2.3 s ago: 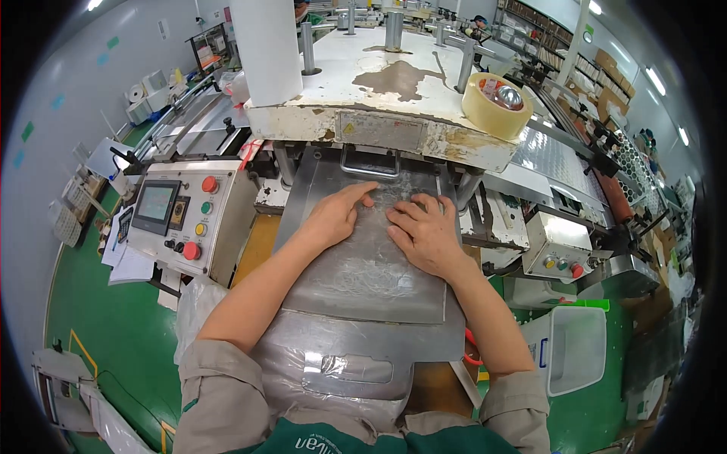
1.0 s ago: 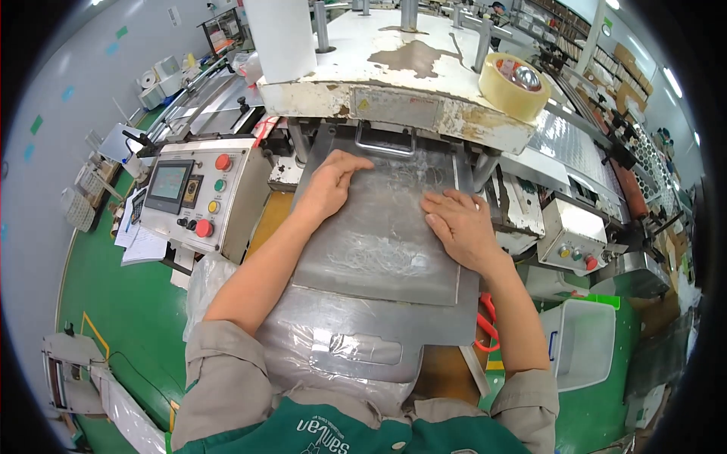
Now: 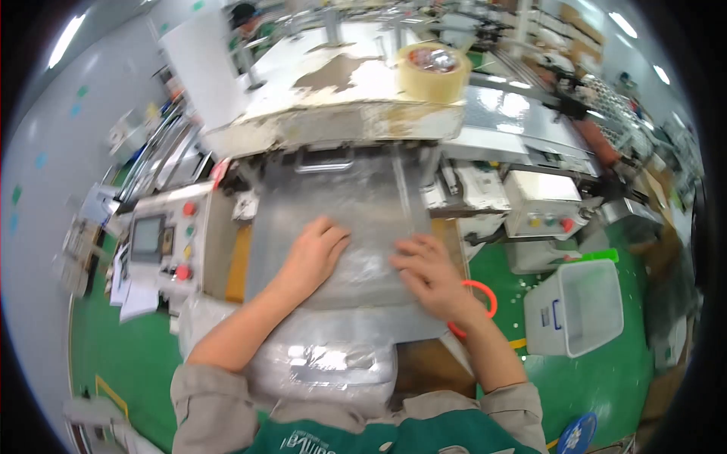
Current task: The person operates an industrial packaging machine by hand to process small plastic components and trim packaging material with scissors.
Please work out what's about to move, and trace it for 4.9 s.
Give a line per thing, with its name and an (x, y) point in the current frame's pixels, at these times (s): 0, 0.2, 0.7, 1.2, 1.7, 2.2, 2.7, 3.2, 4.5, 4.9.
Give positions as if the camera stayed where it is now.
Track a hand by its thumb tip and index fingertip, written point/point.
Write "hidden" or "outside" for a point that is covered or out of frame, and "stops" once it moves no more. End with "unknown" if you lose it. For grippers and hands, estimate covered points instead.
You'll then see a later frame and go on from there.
left hand: (342, 244)/(345, 235) (340, 245)/(340, 240) (342, 235)/(342, 233) (340, 243)/(340, 233) (337, 243)/(331, 243) (327, 240)/(315, 244) (328, 238)/(322, 247) (338, 245)/(328, 242) (337, 236)/(340, 231) (339, 234)/(339, 233)

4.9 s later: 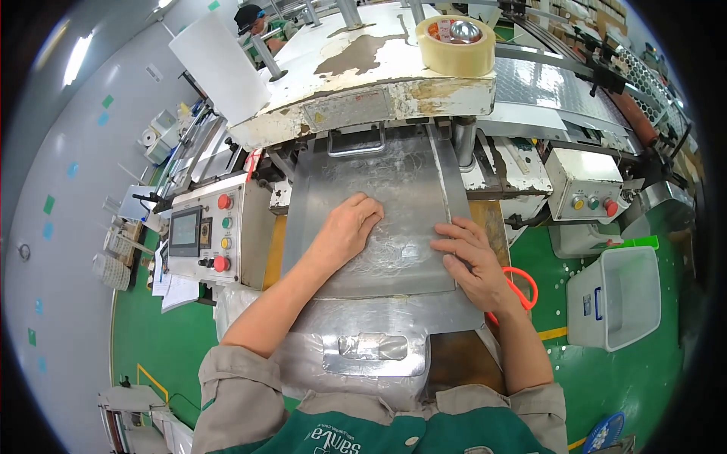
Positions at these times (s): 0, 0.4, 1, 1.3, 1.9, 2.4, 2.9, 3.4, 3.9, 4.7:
orange-handled scissors: (517, 281) (517, 281) (517, 281) (517, 281) (517, 281) (517, 281) (517, 281) (517, 281) (500, 290) (535, 300)
crumpled clear tape scrap: hidden hidden hidden (368, 229) (394, 220) (320, 207) (328, 193) hidden hidden hidden
left hand: (378, 218)/(378, 216) (381, 218)/(378, 214) (406, 302)/(399, 297) (374, 234)/(363, 227) (389, 213)/(389, 232) (338, 201)/(336, 201) (331, 188)/(338, 182) (376, 221)/(374, 217) (367, 193)/(367, 206) (353, 73)/(362, 84)
right hand: (449, 261)/(437, 247) (449, 261)/(436, 246) (451, 261)/(438, 246) (447, 261)/(435, 247) (449, 261)/(439, 248) (404, 239)/(390, 233) (462, 263)/(468, 261) (512, 318)/(520, 294) (510, 311)/(517, 281) (535, 344)/(532, 294)

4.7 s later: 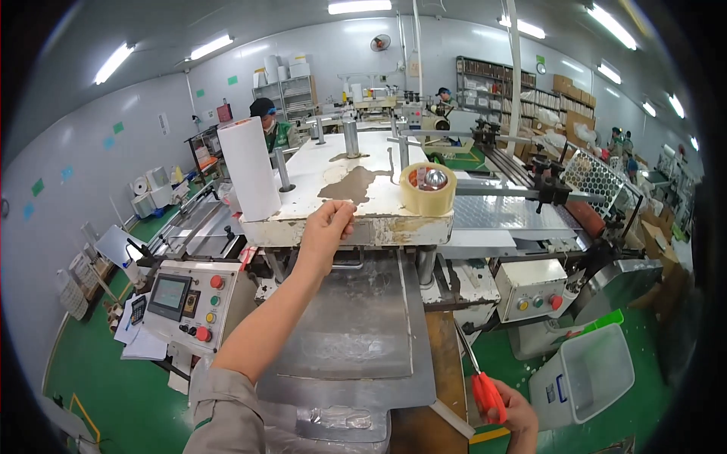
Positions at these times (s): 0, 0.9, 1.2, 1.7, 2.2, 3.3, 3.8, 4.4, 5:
orange-handled scissors: (479, 377) (472, 343) (444, 305) (452, 311) (439, 307) (431, 300) (447, 361) (444, 398) (444, 398)
short strip of clear tape: hidden hidden hidden hidden (377, 228) (356, 265) (361, 366) (361, 351) (359, 329)
left hand: (353, 206)/(356, 215) (388, 208)/(382, 210) (375, 234)/(373, 235) (398, 217)/(382, 197) (371, 237)/(370, 241) (350, 268)/(348, 268) (358, 372)/(357, 364) (346, 348)/(335, 314) (335, 348)/(355, 334)
right hand: (487, 415)/(481, 379) (451, 385)/(455, 336) (455, 316)/(435, 305) (460, 324)/(441, 309) (435, 324)/(426, 301) (426, 323)/(431, 297) (439, 372)/(443, 345) (374, 356)/(369, 350) (360, 320)/(362, 320)

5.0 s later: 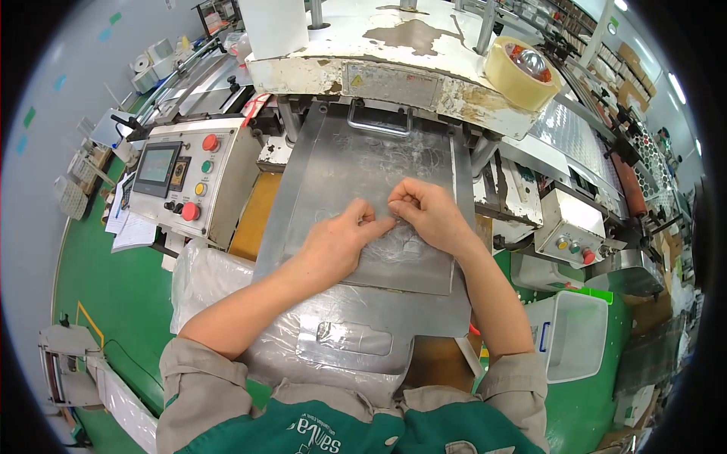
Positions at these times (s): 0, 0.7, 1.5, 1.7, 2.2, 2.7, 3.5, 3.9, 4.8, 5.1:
left hand: (357, 239)/(387, 224) (358, 236)/(385, 218) (353, 195)/(351, 187) (361, 202)/(356, 191) (343, 199)/(360, 147) (216, 207)/(235, 204) (231, 379)/(230, 377) (207, 373)/(214, 375) outside outside
right hand: (395, 207)/(397, 207) (412, 213)/(409, 183) (386, 245)/(384, 208) (399, 273)/(388, 240) (400, 259)/(391, 222) (391, 227)/(391, 194) (414, 195)/(412, 167) (442, 173)/(451, 158) (175, 339)/(176, 327) (160, 339)/(162, 329)

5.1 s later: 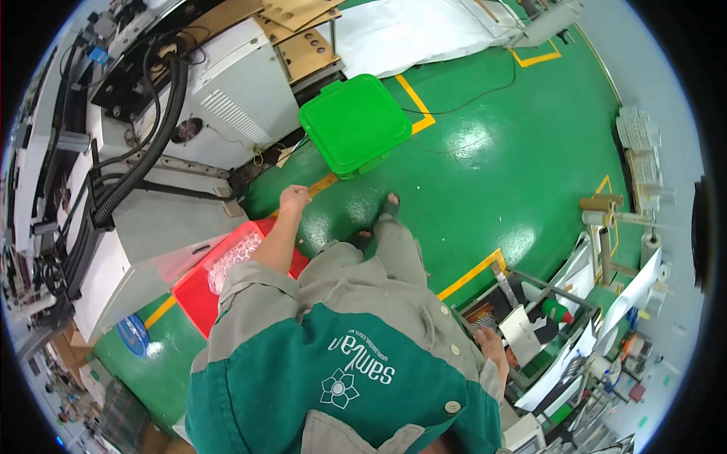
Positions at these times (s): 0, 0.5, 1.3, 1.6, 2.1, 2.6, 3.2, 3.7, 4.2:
left hand: (307, 196)/(306, 190) (339, 194)/(338, 189) (357, 187)/(349, 188) (349, 179)/(337, 179) (431, 264)/(428, 261) outside outside outside outside
right hand: (478, 332)/(482, 328) (467, 250)/(468, 246) (457, 236)/(463, 234) (390, 288)/(387, 293) (325, 346)/(322, 345) (344, 441)/(345, 436) outside outside outside

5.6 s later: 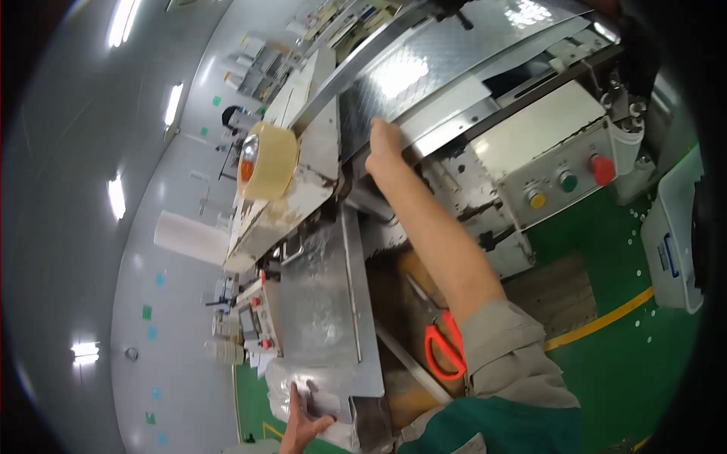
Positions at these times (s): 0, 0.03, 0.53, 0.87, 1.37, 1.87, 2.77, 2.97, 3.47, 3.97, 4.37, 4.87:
metal plate with handle slot: (318, 318) (318, 318) (318, 318) (318, 318) (334, 323) (332, 312) (325, 314) (318, 306) (322, 305) (337, 304) (338, 306) (336, 295)
left hand: (334, 417)/(298, 385) (336, 417)/(296, 384) (329, 424)/(295, 403) (346, 423)/(295, 390) (320, 394)/(301, 388) (313, 383)/(291, 378) (362, 381)/(349, 349) (358, 381)/(344, 350) (354, 381)/(343, 349) (364, 378)/(349, 344) (297, 354)/(273, 350) (291, 317)/(299, 323)
right hand: (375, 119)/(381, 119) (376, 118)/(379, 118) (376, 111)/(372, 115) (374, 111)/(367, 117) (376, 120)/(375, 119) (375, 119)/(370, 121) (361, 132)/(359, 136) (355, 123)/(354, 123) (358, 126)/(360, 127) (378, 116)/(378, 120) stops

